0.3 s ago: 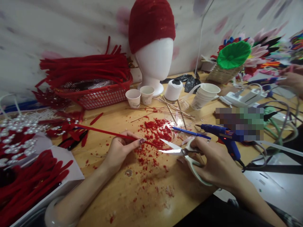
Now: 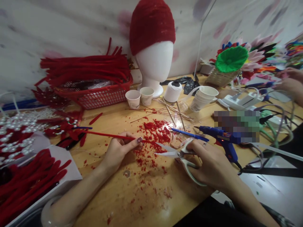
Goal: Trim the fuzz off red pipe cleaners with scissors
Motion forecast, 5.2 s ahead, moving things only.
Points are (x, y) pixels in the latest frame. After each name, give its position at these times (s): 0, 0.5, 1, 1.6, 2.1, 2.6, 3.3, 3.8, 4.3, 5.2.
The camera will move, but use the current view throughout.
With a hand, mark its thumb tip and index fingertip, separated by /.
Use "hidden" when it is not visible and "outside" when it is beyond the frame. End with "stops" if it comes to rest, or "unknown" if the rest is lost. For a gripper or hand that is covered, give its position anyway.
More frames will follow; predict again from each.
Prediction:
white-handled scissors: (181, 154) (177, 153) (175, 154) (177, 155) (175, 155) (175, 155) (176, 155) (173, 153) stops
right hand: (185, 157)/(188, 155) (183, 158)/(184, 154) (181, 157)/(185, 155) (183, 158)/(185, 156) (181, 157)/(186, 157) (182, 156)/(186, 158) (179, 157)/(186, 157) (176, 156)/(183, 154) (175, 155)/(181, 154) (177, 154)/(184, 156)

